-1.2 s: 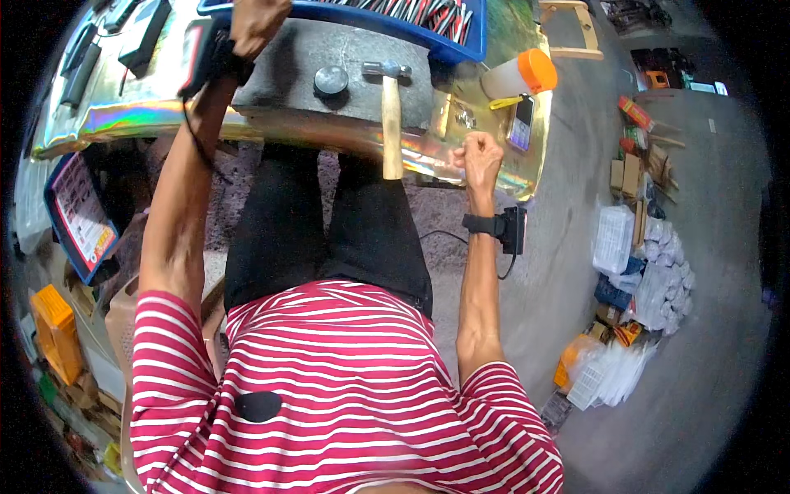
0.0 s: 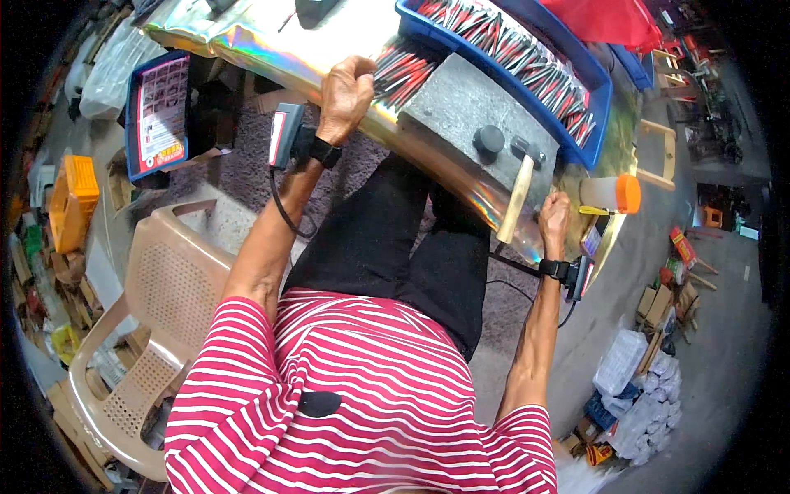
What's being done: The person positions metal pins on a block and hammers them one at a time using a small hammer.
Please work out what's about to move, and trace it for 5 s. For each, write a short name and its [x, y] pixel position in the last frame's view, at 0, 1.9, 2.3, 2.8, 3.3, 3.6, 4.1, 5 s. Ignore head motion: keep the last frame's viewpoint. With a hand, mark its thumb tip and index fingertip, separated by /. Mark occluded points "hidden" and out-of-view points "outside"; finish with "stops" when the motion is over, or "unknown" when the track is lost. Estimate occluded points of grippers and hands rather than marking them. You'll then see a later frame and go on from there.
slim metal tool with red grip: hidden [477, 133] [482, 155] [477, 157] [477, 162] [467, 155] [457, 148] [479, 120]
left hand: [367, 74]/[372, 66] [486, 149]/[491, 135] [490, 161]/[495, 154] [487, 164]/[494, 158] [485, 165]/[490, 162] [484, 165]/[487, 162] [486, 171]/[486, 171] [492, 136]/[492, 132]
right hand: [551, 196]/[551, 201] [544, 178]/[540, 178] [522, 183]/[520, 181] [516, 184]/[518, 185] [517, 184]/[516, 185] [517, 183]/[515, 186] [504, 184]/[498, 186] [501, 170]/[495, 154]

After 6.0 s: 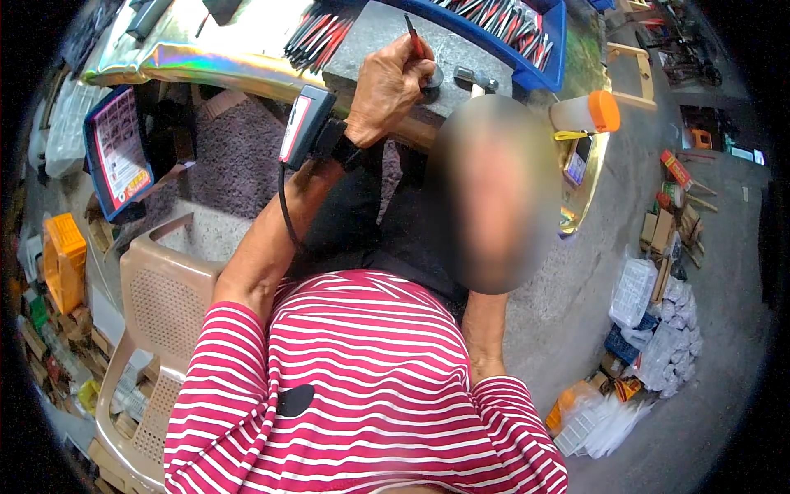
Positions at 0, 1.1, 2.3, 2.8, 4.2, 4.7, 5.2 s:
small wooden-handled hammer: [476, 90] [476, 90] [476, 90] [476, 90] [534, 100] stops
slim metal tool with red grip: [417, 46] [433, 50] [448, 63] [452, 62] [460, 65] [463, 67] [460, 60]
left hand: [428, 63]/[428, 62] [432, 64]/[432, 58] [435, 77]/[442, 65] [437, 77]/[441, 66] [444, 77]/[445, 71] stops
right hand: [490, 149]/[481, 133] [489, 152]/[484, 138] [485, 151]/[479, 138] [493, 144]/[488, 135] [537, 139]/[542, 124] [555, 145]/[560, 132] [565, 143]/[572, 131]

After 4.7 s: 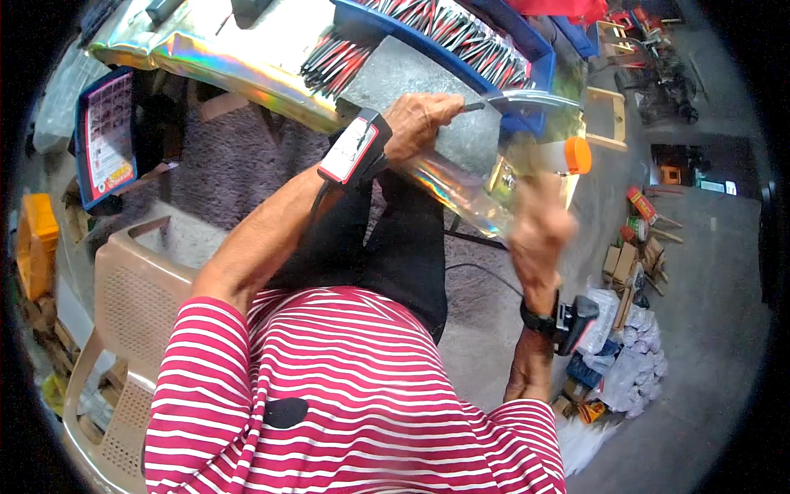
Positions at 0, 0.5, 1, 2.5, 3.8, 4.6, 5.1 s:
small wooden-handled hammer: [531, 146] [526, 145] [482, 163] [465, 165] stops
slim metal tool with red grip: [463, 109] [461, 102] [443, 90] outside hidden hidden hidden
left hand: [447, 117]/[450, 112] [446, 117]/[448, 110] [439, 106]/[442, 99] [435, 18]/[418, 11] [308, 33]/[309, 20] [299, 64]/[300, 53] [306, 54]/[305, 46]
right hand: [539, 185]/[543, 174] [548, 184]/[554, 174] [475, 177]/[464, 186] [463, 197]/[458, 199] [502, 184]/[502, 182] [500, 176]/[506, 176] [504, 177]/[508, 184]

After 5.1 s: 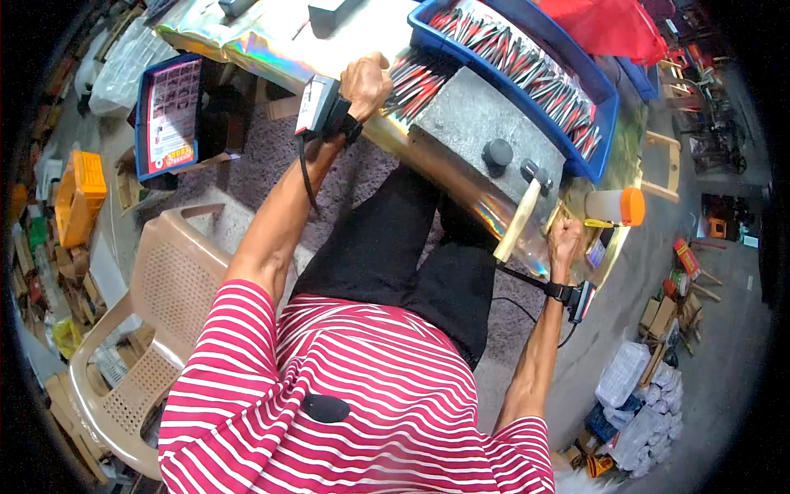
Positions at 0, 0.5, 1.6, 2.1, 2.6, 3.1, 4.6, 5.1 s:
slim metal tool with red grip: hidden hidden [484, 164] [487, 185] [480, 189] [473, 188] [454, 188] [453, 186]
left hand: [383, 73]/[382, 64] [381, 72]/[383, 61] [504, 198]/[509, 188] [504, 205]/[510, 198] [495, 196]/[503, 194] [491, 197]/[498, 196] [481, 203]/[479, 203] [477, 201]/[477, 203]
right hand: [559, 221]/[563, 229] [565, 222]/[566, 226] [563, 222]/[559, 219] [532, 224]/[527, 221] [527, 219]/[522, 219] [515, 218]/[513, 219] [501, 216]/[498, 218] [496, 215]/[493, 216]

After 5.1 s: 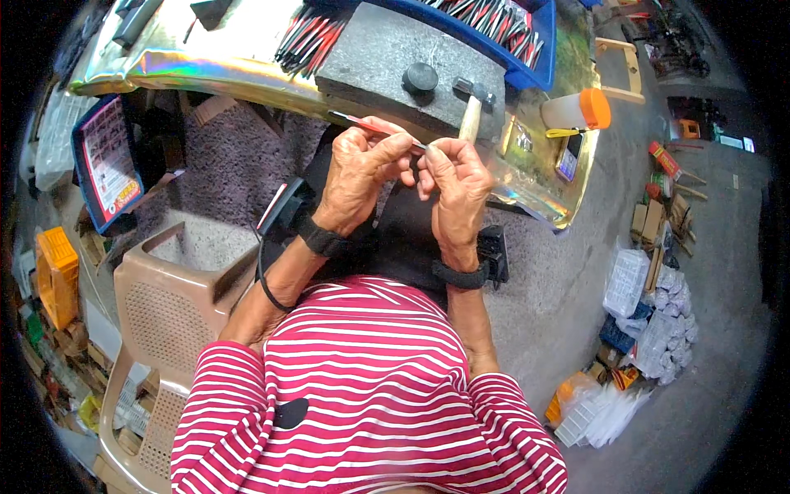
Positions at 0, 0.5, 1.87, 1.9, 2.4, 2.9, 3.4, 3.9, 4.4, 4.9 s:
slim metal tool with red grip: [377, 128] [377, 128] [374, 117] [374, 117] [377, 116] [371, 109] [394, 79] [408, 53] stops
left hand: [407, 136]/[409, 140] [405, 136]/[406, 142] [408, 128]/[409, 133] [408, 128]/[409, 133] [408, 125]/[410, 124] [410, 124]/[414, 124] [415, 95]/[418, 92] [428, 70]/[425, 67] stops
right hand: [434, 146]/[432, 149] [429, 147]/[429, 149] [433, 138]/[430, 143] [432, 137]/[429, 143] [437, 135]/[429, 136] [433, 131]/[425, 137] [435, 112]/[428, 103] [456, 118]/[448, 103] [496, 156]/[492, 147] [474, 146]/[461, 148]

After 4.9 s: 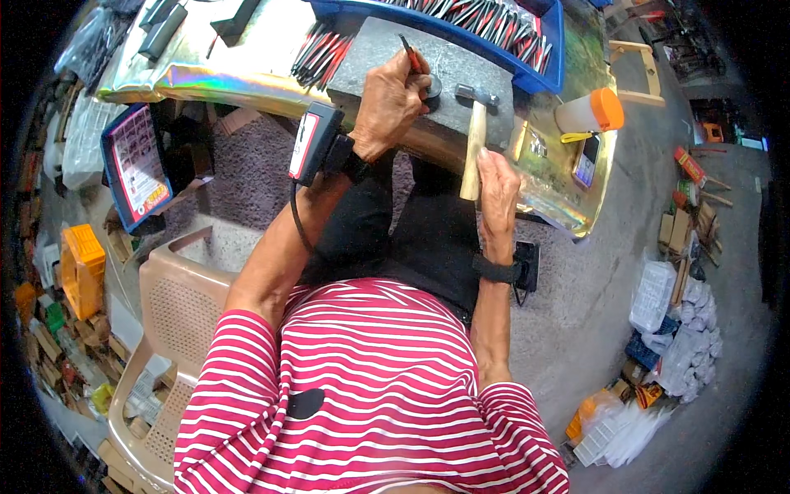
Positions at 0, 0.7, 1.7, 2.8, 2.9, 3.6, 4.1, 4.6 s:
small wooden-handled hammer: [475, 140] [513, 110] [535, 98] [476, 136] [475, 138] [478, 143] [478, 142] [471, 142]
slim metal tool with red grip: [413, 61] [447, 75] [460, 73] outside outside hidden hidden hidden
left hand: [429, 78]/[427, 75] [436, 89]/[439, 79] [446, 86]/[448, 74] outside outside outside [331, 53]/[331, 50] [325, 61]/[323, 54]
right hand: [485, 152]/[473, 155] [514, 134]/[501, 149] [560, 129]/[566, 122] [475, 144]/[465, 163] [474, 148]/[472, 166] [481, 145]/[492, 155] [479, 140]/[491, 152] [488, 134]/[491, 146]

